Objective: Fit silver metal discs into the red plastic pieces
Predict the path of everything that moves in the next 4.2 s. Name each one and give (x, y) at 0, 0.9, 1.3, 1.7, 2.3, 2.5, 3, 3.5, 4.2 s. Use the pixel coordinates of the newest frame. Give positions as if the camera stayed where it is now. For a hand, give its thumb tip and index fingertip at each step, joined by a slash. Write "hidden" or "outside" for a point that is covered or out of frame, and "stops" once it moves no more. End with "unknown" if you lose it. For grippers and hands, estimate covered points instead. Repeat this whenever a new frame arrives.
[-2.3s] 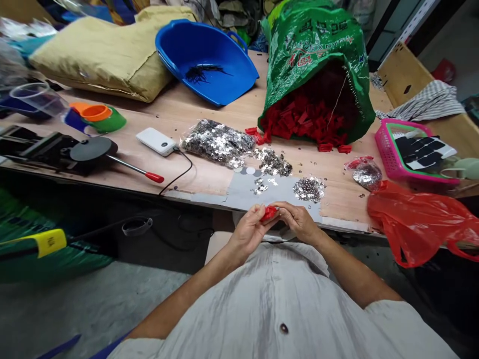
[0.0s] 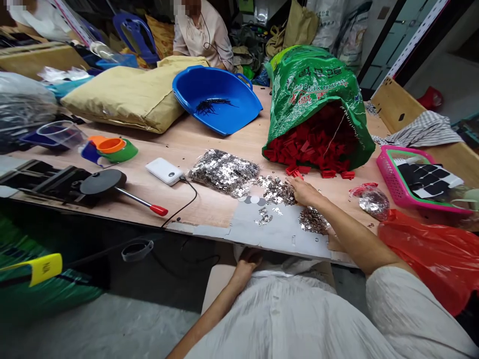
loose heap of silver metal discs: (278, 189) (266, 196) (264, 203) stops
right hand: (295, 191)/(285, 179) (279, 203)/(265, 195) (273, 215)/(257, 205) (287, 202)/(285, 201) (282, 197)/(278, 197) (284, 186)/(282, 186) (267, 209)/(261, 208) (308, 181)/(312, 165) (300, 172)/(300, 165)

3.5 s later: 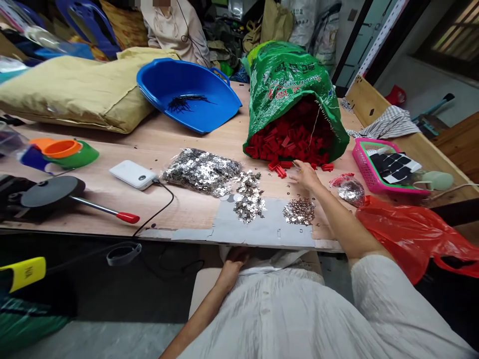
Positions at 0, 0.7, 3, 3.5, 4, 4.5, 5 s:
right hand: (290, 176)/(294, 161) (281, 167)/(281, 160) (286, 144)/(286, 140) (298, 123)/(297, 116) (288, 143)/(288, 140) (318, 156)/(312, 151) (333, 206)/(333, 198)

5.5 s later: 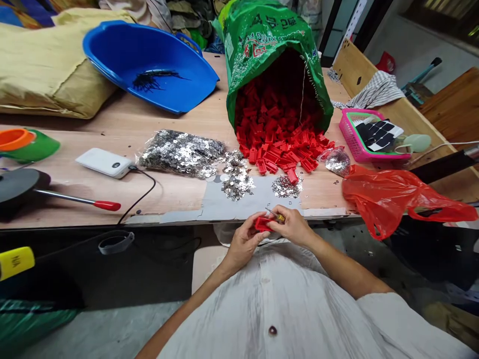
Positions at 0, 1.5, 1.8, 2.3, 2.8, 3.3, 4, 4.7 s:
red plastic piece: (262, 223) (254, 224) (257, 226) (260, 227) (258, 226) (255, 218) (232, 219) (237, 217)
small yellow-handled screwdriver: (277, 216) (281, 194) (270, 204) (270, 209) (272, 205) (273, 216) (266, 213) (260, 210)
left hand: (268, 233)/(265, 214) (250, 219)/(258, 213) (253, 219)/(258, 219) (254, 218)/(258, 221) (256, 218)/(258, 222) (252, 221)/(255, 209) (233, 221)/(230, 209) (246, 222)/(236, 209)
right hand: (268, 224)/(269, 223) (272, 198)/(271, 198) (260, 213)/(259, 213) (262, 215)/(260, 218) (264, 214)/(263, 214) (263, 222)/(260, 223) (252, 192)/(247, 191) (251, 214)/(252, 214)

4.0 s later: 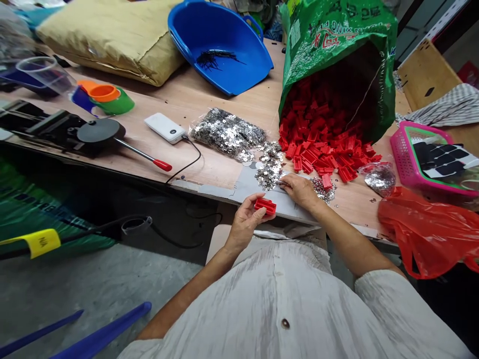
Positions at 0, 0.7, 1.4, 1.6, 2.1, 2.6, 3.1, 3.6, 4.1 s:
red plastic piece: (265, 206) (269, 206) (271, 211) (270, 208) (268, 199) (275, 206) (270, 202) stops
small yellow-handled screwdriver: (298, 210) (293, 205) (296, 211) (295, 210) (294, 207) (289, 214) (286, 211) (284, 209) (283, 207)
left hand: (266, 209)/(264, 196) (277, 214)/(270, 198) (279, 218)/(274, 204) (276, 215)/(273, 201) (274, 206)/(274, 194) (279, 213)/(282, 200) (274, 208)/(278, 197) stops
right hand: (283, 186)/(278, 183) (284, 207)/(284, 207) (287, 211)/(279, 209) (296, 205)/(285, 201) (286, 210)/(281, 204) (284, 217)/(279, 215) (294, 199)/(287, 194) (287, 209)/(281, 208) (285, 209)/(281, 209)

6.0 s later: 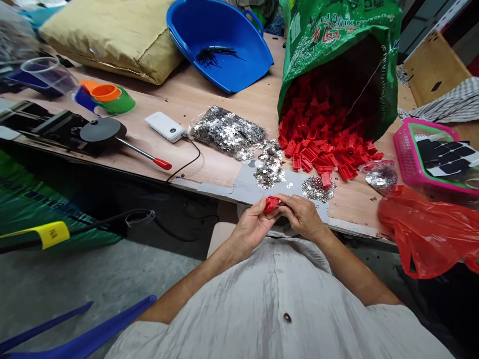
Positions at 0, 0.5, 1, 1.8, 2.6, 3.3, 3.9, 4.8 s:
red plastic piece: (271, 204) (273, 207) (269, 210) (269, 208) (273, 213) (275, 222) hidden hidden
red plastic piece: hidden hidden hidden hidden hidden hidden (297, 165) (262, 204)
small yellow-handled screwdriver: hidden hidden hidden (284, 206) (292, 204) (297, 212) (293, 198) (289, 182)
left hand: (268, 196)/(270, 199) (268, 199)/(268, 205) (281, 219)/(272, 205) (278, 215)/(275, 200) (281, 218)/(277, 205) (284, 232)/(279, 214) (265, 227)/(275, 218) (271, 210)/(266, 199)
right hand: (279, 208)/(273, 198) (285, 199)/(276, 199) (289, 185)/(290, 186) (281, 206)/(275, 206) (284, 207)/(286, 205) (284, 221)/(287, 215) (299, 172)/(296, 166) (284, 182)/(281, 181)

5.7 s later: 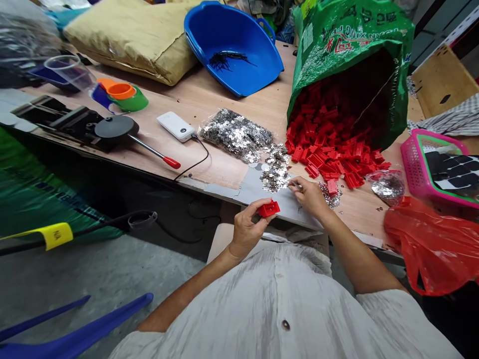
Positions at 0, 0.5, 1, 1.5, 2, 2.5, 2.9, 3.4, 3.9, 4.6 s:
red plastic piece: (268, 209) (274, 214) (276, 217) (279, 220) (282, 226) (279, 217) (281, 212) (281, 209) (283, 209) (277, 203)
small yellow-handled screwdriver: (295, 187) (289, 211) (291, 213) (301, 210) (301, 218) (305, 213) (309, 210) (313, 205) (302, 215) (297, 210)
left hand: (275, 217)/(271, 202) (278, 218)/(281, 206) (280, 221)/(283, 209) (283, 224)/(286, 212) (283, 230)/(289, 220) (284, 227)/(279, 212) (282, 218)/(280, 197) (283, 212)/(281, 192) (286, 216)/(286, 196) (282, 211)/(285, 200)
right hand: (290, 188)/(287, 187) (285, 211)/(280, 211) (286, 214)/(280, 215) (286, 216)/(292, 212) (291, 224)/(293, 218) (305, 205)/(303, 203) (311, 192)/(308, 193) (300, 205)/(296, 206) (293, 220)/(290, 220) (293, 212)/(289, 209)

